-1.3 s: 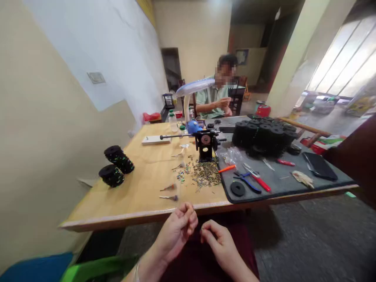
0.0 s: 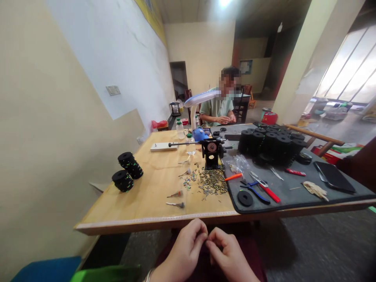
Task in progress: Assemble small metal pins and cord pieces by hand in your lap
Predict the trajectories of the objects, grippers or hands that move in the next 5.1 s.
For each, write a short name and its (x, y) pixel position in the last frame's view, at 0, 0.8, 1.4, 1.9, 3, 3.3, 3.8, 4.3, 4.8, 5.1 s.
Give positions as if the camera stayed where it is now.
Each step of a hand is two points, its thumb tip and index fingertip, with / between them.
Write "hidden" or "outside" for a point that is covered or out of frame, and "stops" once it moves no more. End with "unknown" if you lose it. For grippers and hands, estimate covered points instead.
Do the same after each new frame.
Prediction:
metal pin with dark grey tuft: (177, 204) (186, 215) (203, 240) (204, 238) (197, 240) (195, 237) (195, 238) (196, 239) (199, 242) (200, 243)
left hand: (206, 233)/(206, 240) (190, 220)/(189, 219) (209, 243)/(202, 245) (207, 242)/(202, 247) (209, 236)/(205, 242) (207, 234)/(203, 240) (201, 235)/(202, 240) (200, 236)/(202, 240) (201, 240)/(205, 245) (202, 242)/(207, 247)
right hand: (206, 242)/(210, 251) (213, 231)/(216, 241) (207, 234)/(210, 243) (205, 235)/(207, 243) (209, 234)/(211, 246) (207, 237)/(210, 250) (205, 238)/(210, 250) (205, 239)/(210, 250) (207, 236)/(211, 248) (207, 234)/(209, 243)

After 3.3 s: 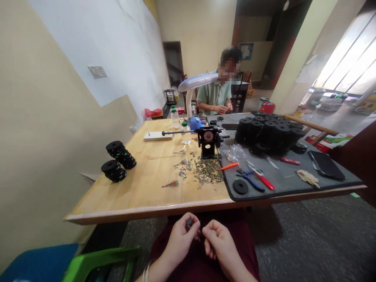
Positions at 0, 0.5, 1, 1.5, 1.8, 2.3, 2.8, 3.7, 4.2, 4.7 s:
metal pin with dark grey tuft: (190, 225) (190, 226) (191, 227) (194, 230) (196, 231) (194, 230) (192, 231) (185, 230) (185, 223) (193, 222)
left hand: (202, 221)/(198, 226) (197, 222)/(197, 226) (196, 223)/(198, 226) (197, 227)/(200, 231) (198, 229)/(202, 232) (201, 230)/(202, 235) (203, 230)/(205, 236) (201, 231)/(201, 230) (200, 223)/(197, 229) (200, 224)/(198, 218)
right hand: (202, 224)/(206, 235) (200, 225)/(205, 235) (200, 226)/(205, 236) (202, 223)/(206, 233) (202, 221)/(204, 229) (207, 218)/(210, 229) (204, 221)/(207, 229) (204, 230)/(208, 235) (199, 231)/(201, 235) (203, 222)/(207, 229)

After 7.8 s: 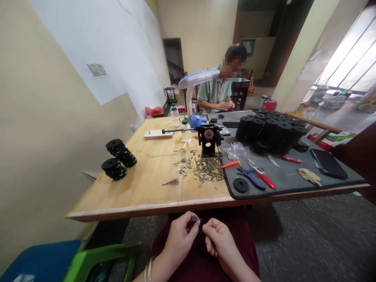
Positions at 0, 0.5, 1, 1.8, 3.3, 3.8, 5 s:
metal pin with dark grey tuft: (193, 221) (196, 224) (197, 226) (195, 222) (188, 212) (188, 205) (172, 189)
left hand: (199, 221)/(199, 226) (199, 225)/(201, 228) (200, 229)/(203, 233) (202, 224)/(204, 228) (200, 215)/(198, 221) (189, 205)/(189, 212) (187, 154)/(185, 151)
right hand: (202, 222)/(207, 233) (203, 219)/(205, 229) (208, 216)/(210, 224) (201, 223)/(206, 229) (206, 220)/(202, 227) (205, 219)/(209, 227) unknown

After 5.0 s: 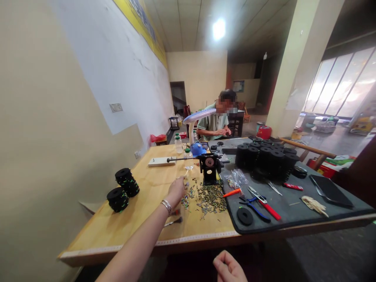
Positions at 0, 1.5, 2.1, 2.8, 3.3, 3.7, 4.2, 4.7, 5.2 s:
metal pin with light grey tuft: hidden (202, 262) (196, 259) (195, 259) (197, 262) (199, 267) (199, 265) (196, 264) (190, 267)
left hand: (188, 182)/(187, 178) (212, 271)/(204, 271) (208, 262)/(203, 267) (204, 259)/(200, 266) (202, 263)/(200, 269) (205, 267)/(203, 276) (209, 272)/(206, 278) (207, 269)/(205, 277) (204, 279)/outside

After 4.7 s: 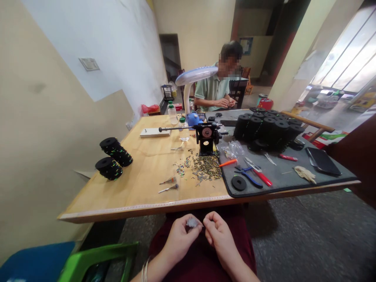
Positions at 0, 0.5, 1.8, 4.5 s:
metal pin with light grey tuft: (192, 223) (186, 227) (168, 198) (148, 185)
left hand: (201, 226)/(200, 231) (199, 234)/(194, 236) (178, 198)/(176, 198) (210, 219)/(205, 224)
right hand: (204, 216)/(206, 224) (198, 233)/(202, 239) (204, 220)/(209, 226) unknown

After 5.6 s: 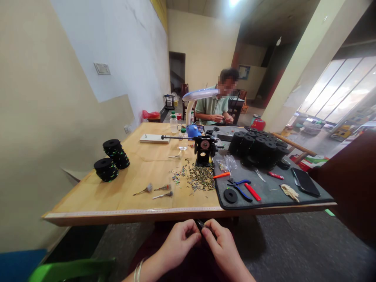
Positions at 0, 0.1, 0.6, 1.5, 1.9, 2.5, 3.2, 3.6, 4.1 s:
small metal thread snips: (200, 225) (200, 224) (213, 217) (202, 224) (217, 212) (241, 179) stops
left hand: (201, 235)/(197, 240) (201, 235)/(197, 241) (201, 236)/(198, 240) (203, 235)/(197, 240) (205, 235)/(199, 240) (207, 241)/(203, 249) (166, 211)/(168, 215) (122, 225)/(129, 230) (141, 242)/(148, 237)
right hand: (203, 228)/(204, 235) (204, 228)/(204, 236) (214, 220)/(214, 228) (204, 229)/(206, 238) (218, 215)/(216, 219) (243, 180)/(244, 182) (178, 218)/(182, 225) (163, 209)/(162, 216) (161, 209)/(160, 214)

